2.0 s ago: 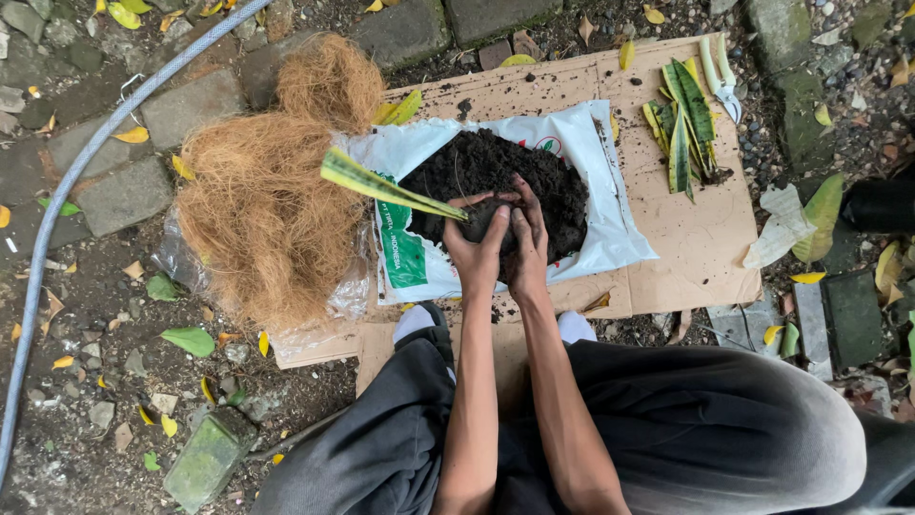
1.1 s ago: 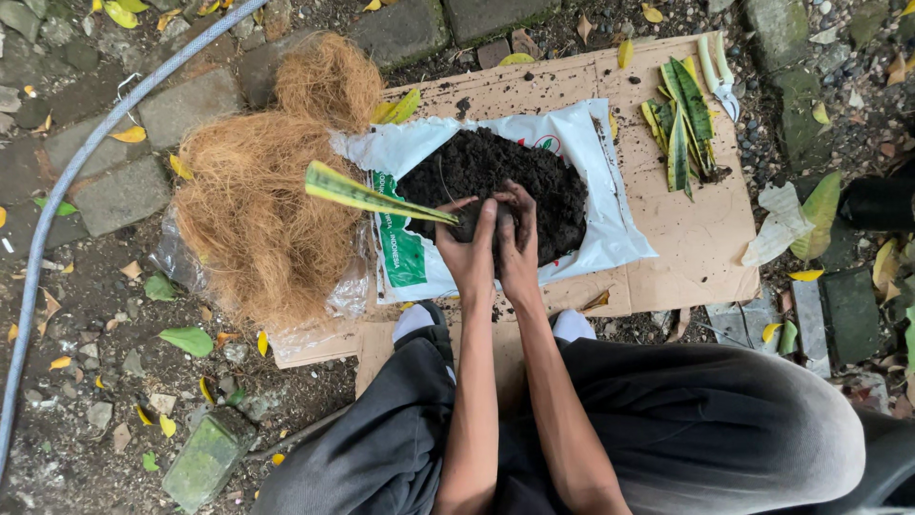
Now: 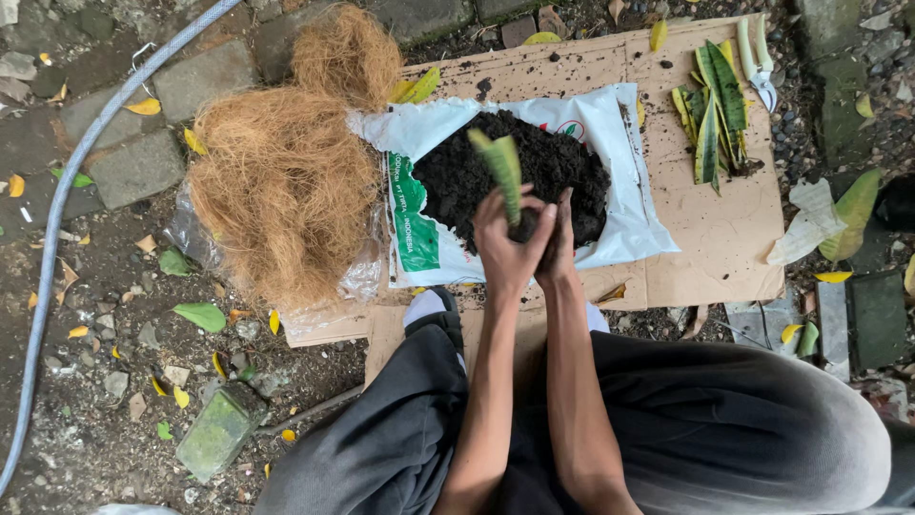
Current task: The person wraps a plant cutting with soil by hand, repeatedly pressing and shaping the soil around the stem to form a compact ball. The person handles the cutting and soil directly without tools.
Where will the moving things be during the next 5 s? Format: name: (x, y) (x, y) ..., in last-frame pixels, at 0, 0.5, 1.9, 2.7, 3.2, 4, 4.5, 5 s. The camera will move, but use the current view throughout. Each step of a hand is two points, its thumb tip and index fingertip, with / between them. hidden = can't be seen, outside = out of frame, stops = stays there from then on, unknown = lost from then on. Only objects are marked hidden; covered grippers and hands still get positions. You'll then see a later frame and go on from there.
snake plant cutting with soil ball: (522, 226) (490, 237) (464, 238) (455, 250) (459, 253) (471, 249) (487, 243) (514, 229)
left hand: (547, 206)/(535, 206) (479, 202)/(483, 215) (416, 212)/(462, 190) (412, 222)/(447, 202) (431, 226)/(452, 222) (437, 219)/(463, 215) (450, 215)/(487, 211) (486, 211)/(497, 203)
right hand: (571, 196)/(522, 215) (557, 193)/(529, 189) (534, 220)/(546, 189) (534, 202)/(541, 189) (544, 201)/(555, 179) (533, 209)/(547, 209) (603, 211)/(585, 210) (601, 199)/(585, 191)

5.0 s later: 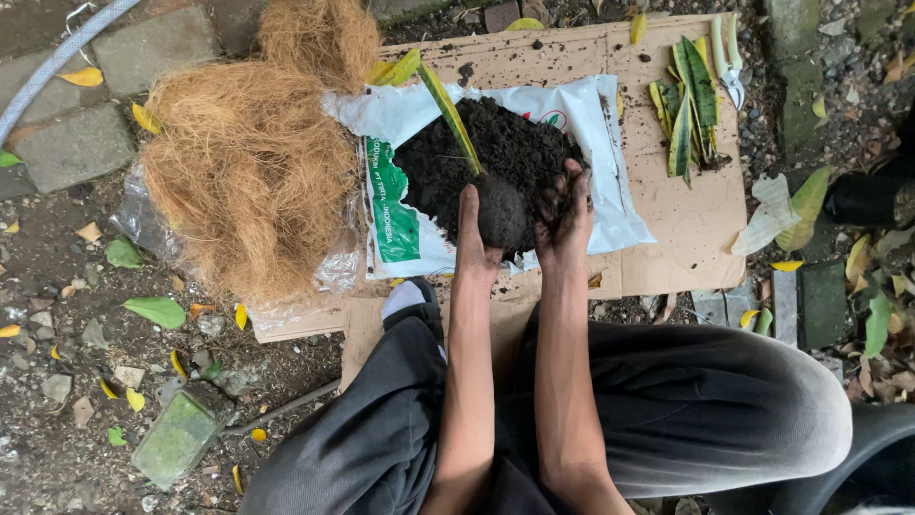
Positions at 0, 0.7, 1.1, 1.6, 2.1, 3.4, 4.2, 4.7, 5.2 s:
snake plant cutting with soil ball: (497, 209) (517, 206) (521, 214) (501, 194) (497, 193) (530, 220) (456, 202) (443, 202) (445, 206)
left hand: (469, 190)/(479, 183) (519, 190)/(517, 184) (513, 188)/(519, 186) (502, 179)/(488, 161) (495, 172)/(486, 162) (557, 201)/(542, 199) (475, 187)/(427, 184) (463, 189)/(430, 179) (470, 197)/(437, 185)
right hand: (586, 177)/(569, 169) (568, 185)/(543, 156) (593, 183)/(577, 134) (529, 187)/(515, 168) (528, 192)/(515, 163) (566, 197)/(542, 186) (480, 200)/(539, 161) (464, 187)/(512, 152) (493, 199)/(505, 172)

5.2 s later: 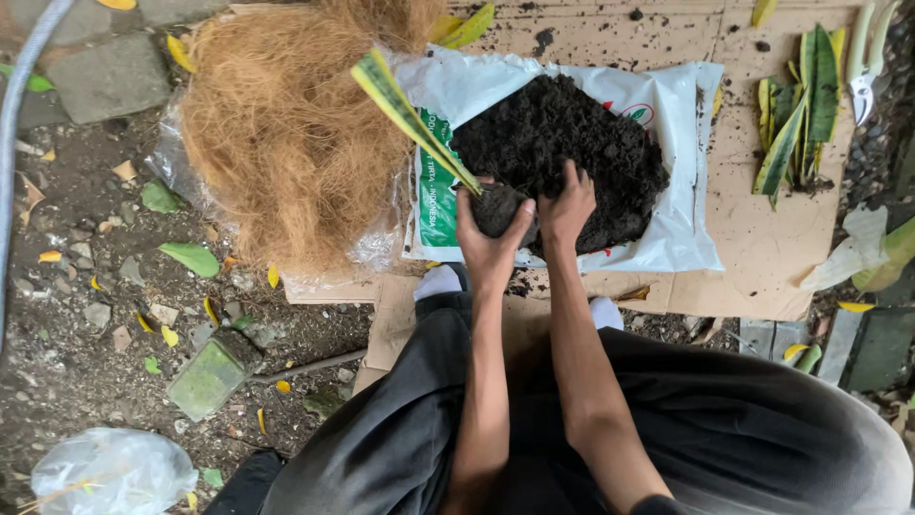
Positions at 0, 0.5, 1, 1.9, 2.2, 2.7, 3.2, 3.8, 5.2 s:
snake plant cutting with soil ball: (499, 209) (504, 225) (488, 246) (493, 247) (492, 247) (482, 247) (487, 238) (523, 242) (568, 245)
left hand: (529, 204)/(493, 184) (539, 229)/(495, 196) (521, 247)/(483, 216) (527, 252)/(485, 218) (527, 251)/(484, 218) (510, 241)/(477, 218) (482, 220)/(473, 201) (541, 228)/(524, 209) (563, 219)/(569, 201)
right hand: (544, 196)/(563, 169) (567, 174)/(557, 167) (555, 180)/(553, 172) (570, 182)/(567, 176) (592, 185)/(567, 196) (595, 178)/(575, 179) (534, 194)/(554, 179) (612, 210)/(596, 196) (662, 244)/(641, 189)

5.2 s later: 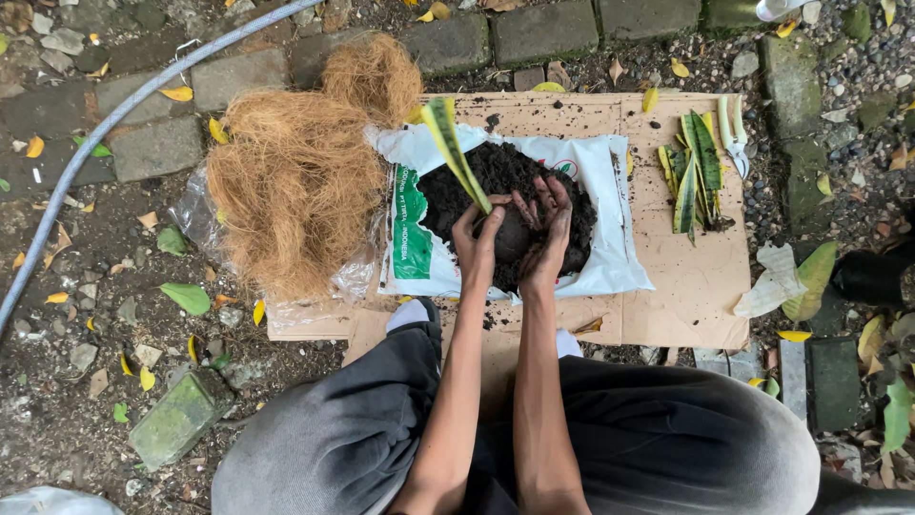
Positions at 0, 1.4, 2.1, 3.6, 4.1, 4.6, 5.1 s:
snake plant cutting with soil ball: (503, 230) (455, 223) (431, 219) (456, 233) (451, 240) (457, 240) (483, 227)
left hand: (498, 210)/(503, 201) (474, 211)/(449, 200) (445, 208)/(423, 199) (465, 225)/(450, 208) (433, 223)/(441, 215) (442, 219)/(450, 213) (475, 206)/(477, 199)
right hand: (567, 212)/(551, 182) (506, 209)/(501, 190) (479, 208)/(499, 184) (499, 235)/(520, 213) (536, 216)/(540, 217) (574, 222)/(560, 228) (520, 198)/(502, 188)

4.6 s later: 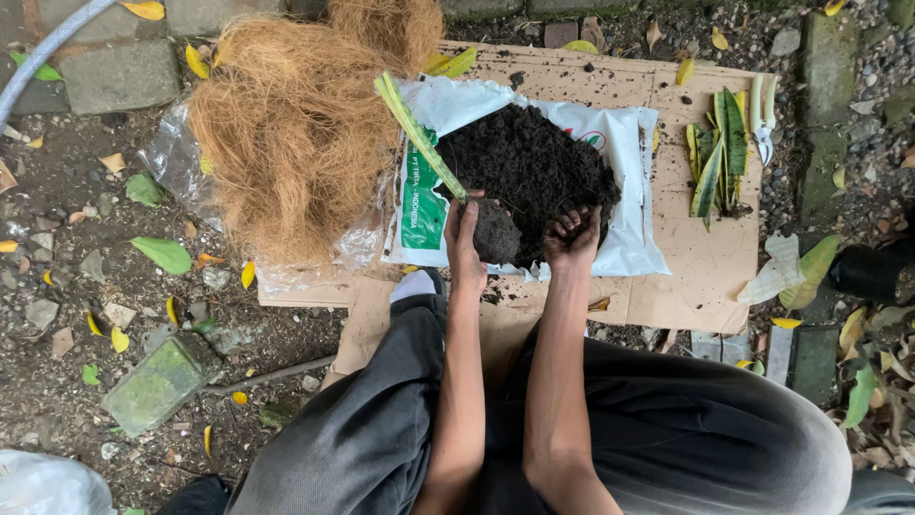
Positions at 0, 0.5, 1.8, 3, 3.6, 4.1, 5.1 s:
snake plant cutting with soil ball: (488, 229) (520, 219) (510, 216) (533, 224) (534, 226) (555, 240) (536, 234)
left hand: (474, 205)/(480, 197) (515, 196)/(514, 186) (500, 203)/(491, 182) (541, 202)/(539, 184) (557, 213)/(550, 202) (582, 223)/(570, 216) (564, 229)/(544, 214)
right hand: (601, 209)/(586, 215) (568, 193)/(544, 176) (586, 190)/(548, 171) (575, 207)/(554, 181) (555, 211)/(555, 186) (583, 218)/(561, 195) (579, 209)/(535, 208)

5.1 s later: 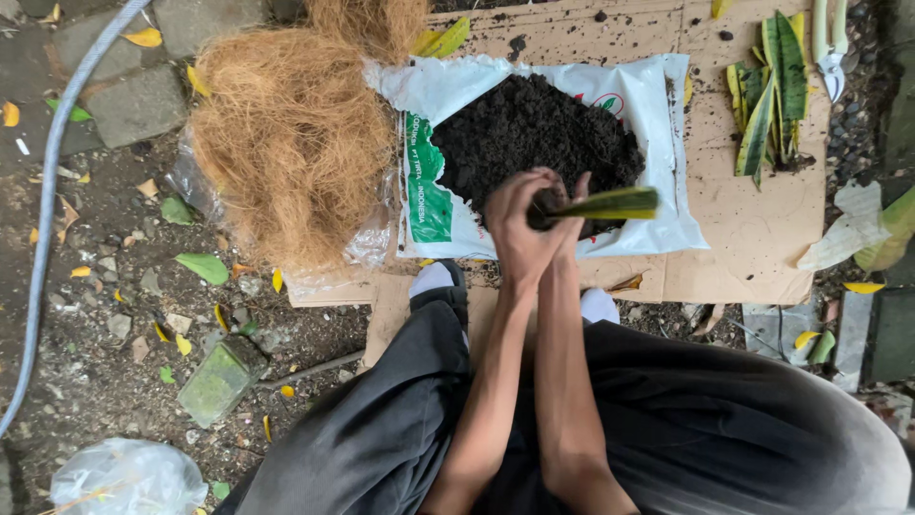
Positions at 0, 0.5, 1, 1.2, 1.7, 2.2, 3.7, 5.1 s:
snake plant cutting with soil ball: (545, 210) (474, 207) (468, 203) (468, 202) (466, 204) (470, 209) (490, 206) (529, 212)
left hand: (572, 205)/(547, 191) (484, 191)/(466, 186) (481, 190)/(461, 180) (480, 189)/(461, 178) (476, 188)/(455, 176) (479, 193)/(459, 182) (513, 201)/(479, 175) (548, 203)/(527, 178)
right hand: (595, 175)/(545, 179) (515, 193)/(592, 162) (503, 182)/(543, 150) (531, 185)/(545, 156) (545, 161)/(576, 135) (596, 151)/(584, 152) (590, 170)/(588, 148) (614, 170)/(555, 142)

